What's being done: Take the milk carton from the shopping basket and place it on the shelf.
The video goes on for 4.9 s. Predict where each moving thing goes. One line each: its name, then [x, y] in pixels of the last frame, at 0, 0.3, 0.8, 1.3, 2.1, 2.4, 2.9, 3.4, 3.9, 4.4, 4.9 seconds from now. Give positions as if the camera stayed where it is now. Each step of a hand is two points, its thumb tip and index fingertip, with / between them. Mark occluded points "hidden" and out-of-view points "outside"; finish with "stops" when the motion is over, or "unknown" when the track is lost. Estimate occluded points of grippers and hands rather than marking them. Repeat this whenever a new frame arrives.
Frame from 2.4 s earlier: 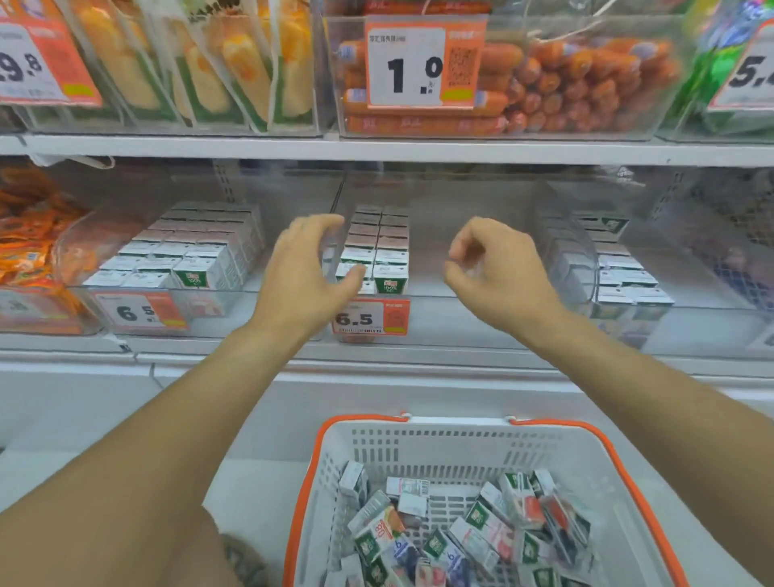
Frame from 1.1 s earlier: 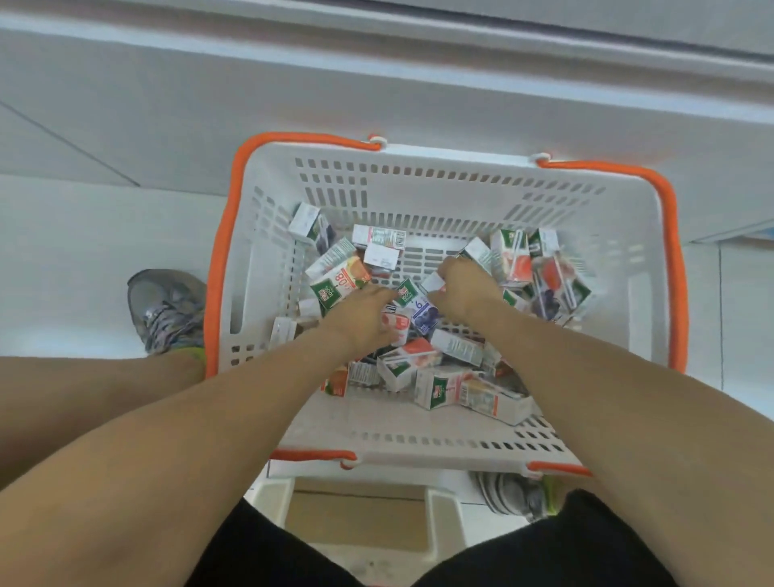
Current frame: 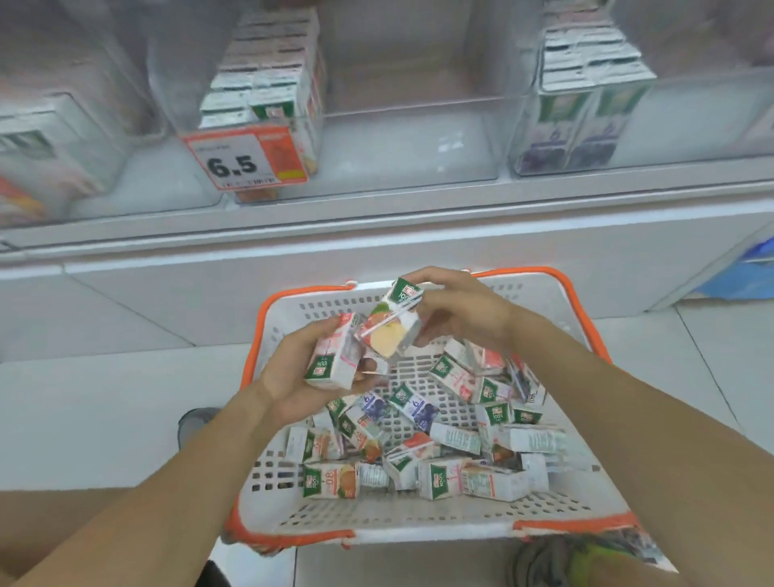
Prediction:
orange juice carton: [389, 321] [360, 280] [236, 107] [265, 71] hidden hidden [273, 115] stops
pink peach juice carton: [335, 352] [284, 300] [69, 148] [128, 186] [95, 224] outside outside [11, 148] stops
pink peach juice carton: [373, 367] [373, 367] [373, 367] [373, 367] [373, 367] [373, 367] [373, 367] [373, 367] [373, 367] [372, 364] [394, 362]
orange juice carton: hidden hidden hidden hidden hidden hidden hidden hidden hidden [323, 437] [349, 444]
left hand: [348, 323]/[373, 327] [318, 285]/[350, 277] [138, 113]/[183, 126] [167, 214]/[161, 167] [122, 205]/[128, 185] outside outside [6, 182]/[8, 158] [332, 410]/[329, 394] [310, 444]/[322, 405] [331, 453]/[334, 430]
right hand: [415, 314]/[398, 296] [385, 288]/[376, 252] [234, 102]/[261, 43] [221, 77]/[287, 46] [126, 220]/[78, 146] [25, 151]/outside outside [64, 173]/[38, 168] [395, 345]/[387, 343] [372, 383]/[373, 351] [397, 355]/[411, 360]

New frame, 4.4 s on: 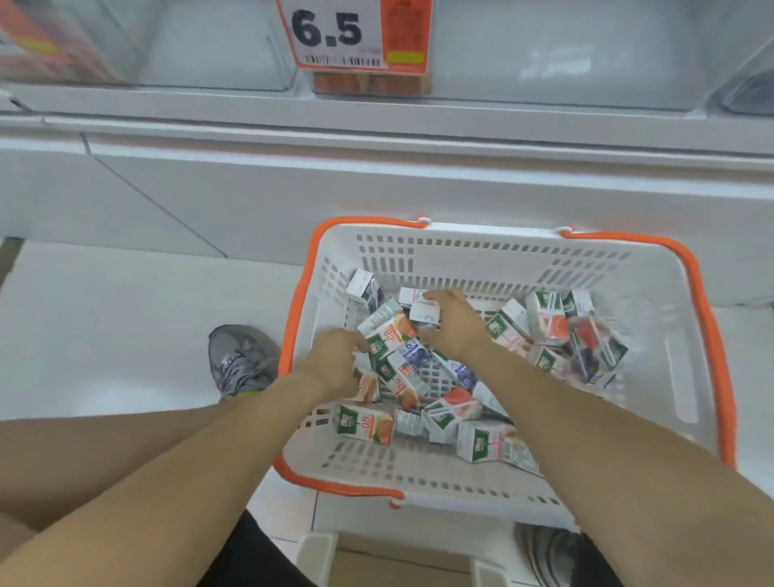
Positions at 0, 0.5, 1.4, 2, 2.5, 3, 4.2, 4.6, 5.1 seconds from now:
pink peach juice carton: [424, 315] [453, 319] [480, 156] outside outside outside outside stops
orange juice carton: [364, 382] [393, 395] [355, 264] [164, 187] [31, 123] [30, 99] [32, 58] [189, 94] outside
left hand: [351, 388]/[365, 349] [373, 401]/[379, 379] [399, 197]/[369, 217] [182, 44]/outside outside outside outside outside outside
right hand: [422, 335]/[426, 299] [457, 310]/[471, 319] [525, 147]/[535, 147] outside outside outside outside [194, 102]/outside outside

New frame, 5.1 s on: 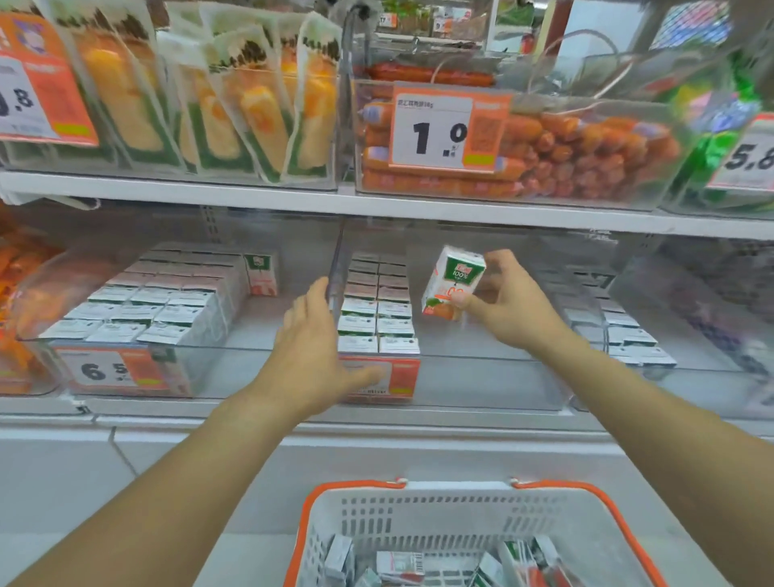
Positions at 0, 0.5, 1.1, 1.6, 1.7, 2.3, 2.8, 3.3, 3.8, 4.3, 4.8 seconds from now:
orange juice carton: [453, 283] [420, 278] stops
pink peach juice carton: hidden hidden hidden outside outside outside outside [468, 521] [511, 487] [517, 503] [540, 485]
pink peach juice carton: outside outside outside outside outside outside outside [402, 501] [443, 459] [482, 430] [490, 427]
left hand: [389, 371]/[329, 280] [382, 366]/[330, 275] [393, 350]/[354, 263] [506, 553]/[491, 526] outside outside outside [395, 479]/[376, 456] [446, 447]/[433, 418] [494, 388]/[469, 421] [499, 421]/[451, 408]
right hand: [451, 299]/[474, 271] [416, 287]/[436, 265] [458, 324]/[466, 320] outside/[533, 573] outside outside outside [462, 508]/[457, 479] [497, 499]/[489, 450] [496, 497]/[490, 459] [523, 467]/[505, 441]

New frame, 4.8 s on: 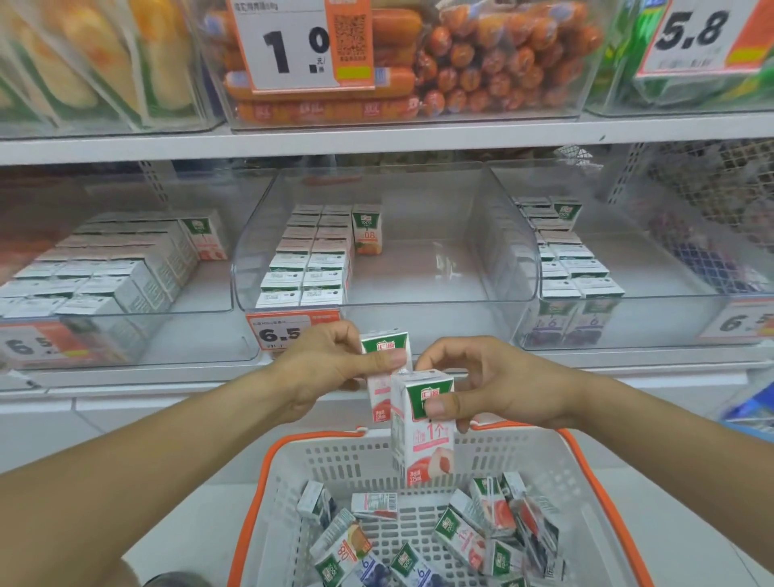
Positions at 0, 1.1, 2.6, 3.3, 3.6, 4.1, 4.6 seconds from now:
pink peach juice carton: [424, 427] [397, 389] [79, 269] [195, 258] stops
pink peach juice carton: [386, 373] [365, 386] [58, 234] [187, 234] stops
left hand: [406, 366]/[373, 357] [399, 390]/[418, 361] [29, 339]/[13, 276] [119, 328]/[86, 315] [119, 328]/[89, 317] [175, 341]/[180, 327] outside/[350, 571]
right hand: [427, 410]/[419, 385] [397, 359]/[408, 345] [82, 263]/[96, 218] [183, 270]/[215, 208] [179, 269]/[208, 214] [211, 368]/[196, 367] [415, 567]/[405, 553]

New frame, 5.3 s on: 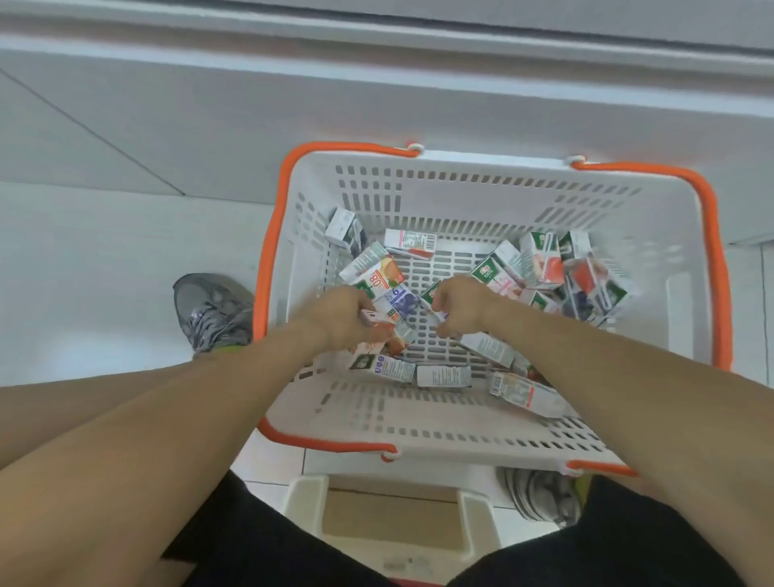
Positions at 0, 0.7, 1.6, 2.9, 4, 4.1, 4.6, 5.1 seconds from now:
orange juice carton: [366, 351] [408, 298] outside outside outside outside outside outside
pink peach juice carton: hidden [487, 337] outside outside outside stops
left hand: [393, 334]/[373, 317] [402, 308]/[405, 303] unknown
right hand: [436, 330]/[435, 308] [482, 318]/[479, 292] outside outside outside outside outside [627, 84]/[618, 26]

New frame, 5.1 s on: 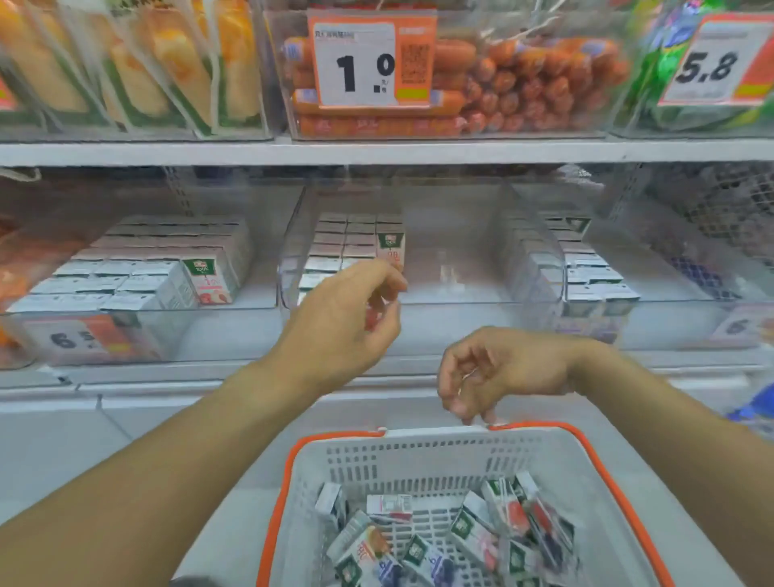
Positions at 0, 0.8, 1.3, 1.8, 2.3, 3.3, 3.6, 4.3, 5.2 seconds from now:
purple grape juice carton: hidden outside outside [392, 572] [368, 389] [446, 372] [445, 346] [443, 384] [618, 307]
purple grape juice carton: hidden outside outside [456, 578] [471, 489] [481, 330] [489, 321] [473, 396] [650, 341]
left hand: [393, 307]/[403, 290] outside outside [382, 567]/[372, 553] [380, 361]/[375, 370] [438, 358]/[457, 367] [449, 303]/[450, 331] [485, 399]/[455, 359] [546, 312]/[533, 302]
right hand: [459, 416]/[447, 398] outside outside outside/[463, 558] [483, 502]/[463, 460] [491, 337]/[471, 345] [505, 322]/[479, 334] [485, 416]/[454, 318] [663, 359]/[646, 284]

